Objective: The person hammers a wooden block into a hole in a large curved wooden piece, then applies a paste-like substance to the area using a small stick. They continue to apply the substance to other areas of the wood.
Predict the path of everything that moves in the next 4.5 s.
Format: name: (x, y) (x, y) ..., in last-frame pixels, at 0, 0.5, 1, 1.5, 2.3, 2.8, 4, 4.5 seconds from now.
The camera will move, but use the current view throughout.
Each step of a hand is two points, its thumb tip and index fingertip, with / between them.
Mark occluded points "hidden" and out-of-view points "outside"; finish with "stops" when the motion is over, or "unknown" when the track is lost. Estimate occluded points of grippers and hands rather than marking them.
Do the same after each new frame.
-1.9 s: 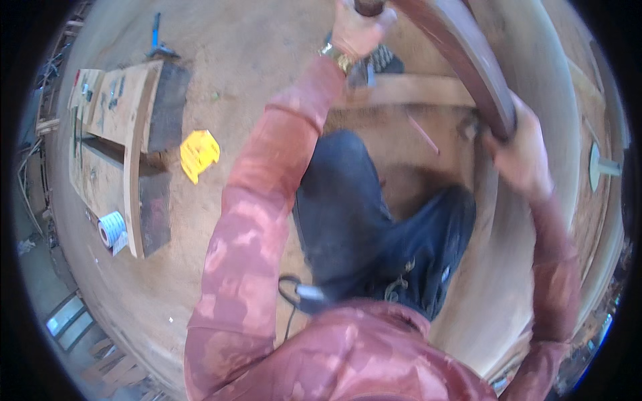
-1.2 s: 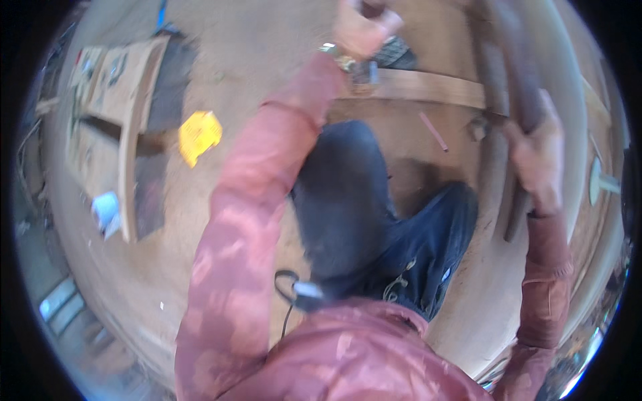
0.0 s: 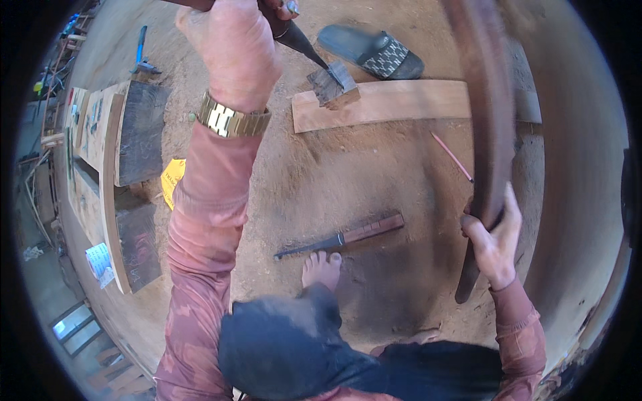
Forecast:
wooden block: (333, 86) (333, 86) (333, 86) (333, 86) (333, 86) (333, 86) (579, 63) hidden
wide chisel with dark wooden handle: (271, 22) (274, 20) (297, 31) (185, 73) (352, 131) (152, 89) outside hidden
long dark wooden mallet bar: (492, 140) (447, 165) (452, 177) (486, 186) (566, 309) (546, 220) (422, 208) (422, 208)
left hand: outside outside outside outside (442, 31)/(395, 15) (200, 42)/(195, 65) unknown
right hand: (469, 216)/(479, 194) (443, 230)/(460, 216) (457, 248)/(477, 228) (469, 241)/(486, 234) (473, 279)/(505, 258) (490, 273)/(509, 257) (560, 334)/(572, 332) (555, 320)/(567, 320)

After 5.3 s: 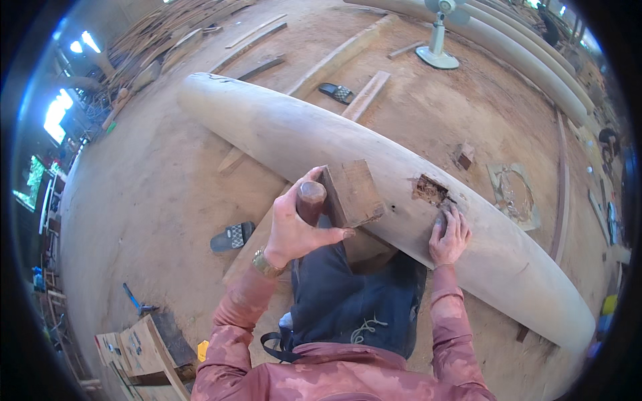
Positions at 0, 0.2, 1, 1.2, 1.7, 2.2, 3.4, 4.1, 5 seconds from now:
wooden block: (352, 194) (364, 198) (434, 188) (432, 193) (436, 188) (433, 190) (445, 192) (453, 191) (447, 199)
wide chisel with dark wooden handle: (309, 207) (319, 198) (402, 194) (417, 179) (429, 170) (303, 215) (300, 243) (267, 253) (253, 327)
left hand: (347, 231)/(325, 170) (351, 223)/(347, 174) (437, 187)/(415, 192) (434, 198)/(409, 188) (448, 194)/(419, 171) (322, 217)/(314, 212) (317, 242)/(310, 240) (273, 252)/(270, 250) (280, 316)/(278, 312)
right hand: (440, 222)/(447, 211) (440, 225)/(446, 213) (434, 258)/(433, 252) (431, 256)/(430, 249) (444, 200)/(459, 163) (432, 201)/(440, 167) (437, 202)/(445, 171) (445, 199)/(445, 171) (432, 203)/(441, 174)

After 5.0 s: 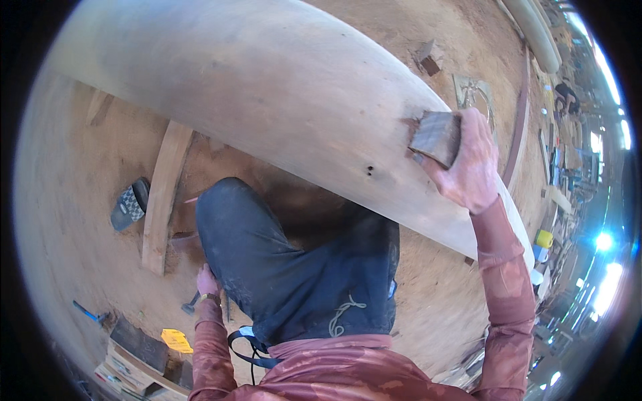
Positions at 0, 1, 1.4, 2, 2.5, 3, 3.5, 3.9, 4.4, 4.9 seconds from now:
wooden block: (437, 138) (414, 150) (425, 147) (436, 156) (408, 129) (377, 103) (412, 261) (389, 261) (390, 289) (383, 280)
flat wooden spreading stick: (477, 135) (477, 135) (443, 133) (478, 133) (458, 118) (528, 164) (473, 234) (500, 245) (444, 266) (470, 255)
left hand: (218, 271)/(213, 267) (383, 189)/(422, 120) (415, 185)/(434, 133) (433, 178)/(442, 110) (371, 59)/(313, 47) (355, 99)/(363, 95) (427, 232)/(413, 220) (368, 244)/(399, 211) (403, 266)/(388, 261) (391, 252)/(382, 249)
right hand: (429, 156)/(454, 116) (500, 126)/(501, 119) (431, 138)/(433, 134) (473, 145)/(478, 142) (451, 136)/(454, 131) (519, 167)/(518, 157) (492, 272)/(497, 236) (507, 276)/(515, 252) (482, 274)/(481, 275) (491, 275)/(493, 273)

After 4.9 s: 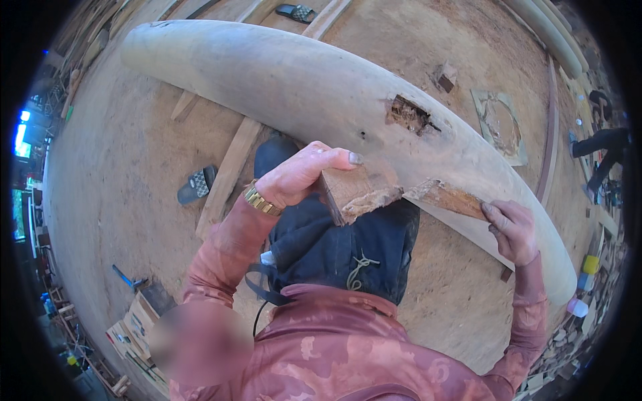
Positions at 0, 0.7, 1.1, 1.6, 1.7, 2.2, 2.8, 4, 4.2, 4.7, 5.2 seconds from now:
wooden block: (357, 190) (353, 209) (343, 176) (348, 144) (342, 134) (315, 84) (317, 58) (383, 183) (381, 196) (360, 234) (371, 214)
flat wooden spreading stick: (451, 198) (426, 213) (418, 188) (388, 206) (399, 216) (518, 139) (501, 138) (470, 203) (426, 221) (432, 241) (415, 246)
left hand: (351, 154)/(360, 173) (348, 175)/(348, 196) (332, 146)/(337, 167) (329, 129)/(328, 146) (325, 132)/(332, 130) (318, 109)/(291, 73) (331, 76)/(308, 62) (361, 190)/(379, 149) (343, 194)/(381, 165) (327, 227)/(363, 213) (332, 208)/(374, 188)
right hand: (483, 227)/(473, 209) (467, 232)/(456, 213) (469, 234)/(462, 208) (436, 269)/(432, 239) (447, 266)/(446, 236) (526, 168)/(527, 159) (503, 150)/(502, 150) (495, 255)/(501, 230) (477, 253)/(470, 233) (488, 259)/(479, 240) (476, 266)/(465, 246)

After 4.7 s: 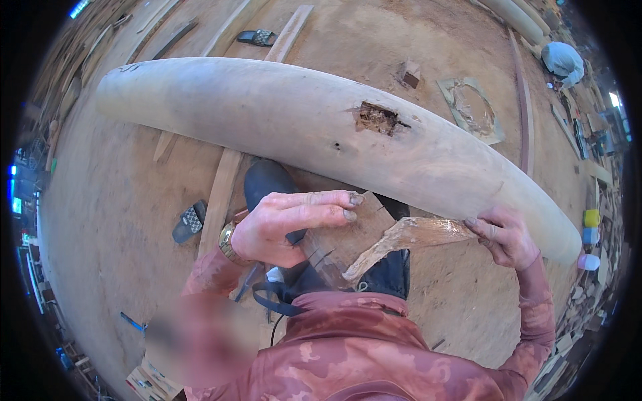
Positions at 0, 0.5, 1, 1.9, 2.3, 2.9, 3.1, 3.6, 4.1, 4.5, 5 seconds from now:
wooden block: (348, 238) (355, 217) (343, 232) (345, 165) (305, 110) (287, 86) (321, 78) (395, 105) (337, 205) (323, 209) (326, 201)
flat wooden spreading stick: (421, 233) (406, 241) (413, 230) (399, 233) (490, 113) (474, 124) (474, 125) (502, 118) (417, 201) (418, 203) (413, 216)
left hand: (317, 238)/(345, 218) (318, 219)/(351, 194) (312, 237)/(338, 213) (314, 173)/(330, 134) (305, 140)/(285, 106) (287, 102)/(284, 100) (321, 90)/(305, 79) (378, 126)/(371, 75) (305, 223)/(347, 160) (287, 233)/(338, 167) (296, 217)/(346, 165)
right hand: (480, 238)/(466, 221) (470, 247)/(453, 229) (474, 243)/(461, 224) (467, 276)/(454, 245) (507, 146)/(504, 135) (471, 139)/(472, 138) (472, 132)/(469, 132) (509, 153)/(509, 149) (478, 209)/(467, 196) (481, 208)/(472, 194) (483, 223)/(471, 204)

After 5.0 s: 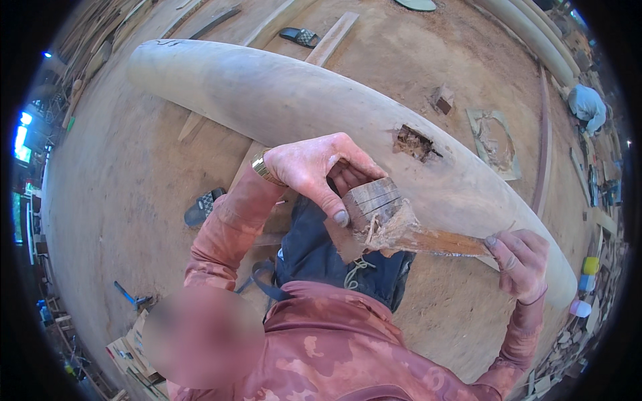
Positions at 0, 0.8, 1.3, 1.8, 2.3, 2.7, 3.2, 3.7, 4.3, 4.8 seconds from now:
wooden block: (366, 218) (345, 234) (349, 151) (334, 170) (333, 168) (350, 178) (340, 202) (349, 210) (346, 185) (356, 183)
flat wooden spreading stick: (436, 242) (417, 248) (496, 199) (416, 202) (398, 211) (383, 196) (394, 242) (386, 206) (406, 217) (389, 212)
left hand: (339, 228)/(387, 187) (316, 243)/(368, 209) (316, 158)/(342, 132) (319, 187)/(307, 127) (332, 198)/(308, 137) (341, 208)/(330, 151) (319, 218)/(335, 172) (320, 221)/(350, 173) (330, 206)/(339, 151) (344, 194)/(347, 149)
right hand: (495, 258)/(489, 240) (489, 263)/(474, 239) (506, 237)/(505, 213) (458, 260)/(452, 230) (431, 274)/(431, 242) (422, 245)/(420, 219) (444, 278)/(433, 255) (429, 253)/(418, 222) (435, 267)/(430, 234) (420, 281)/(417, 247)

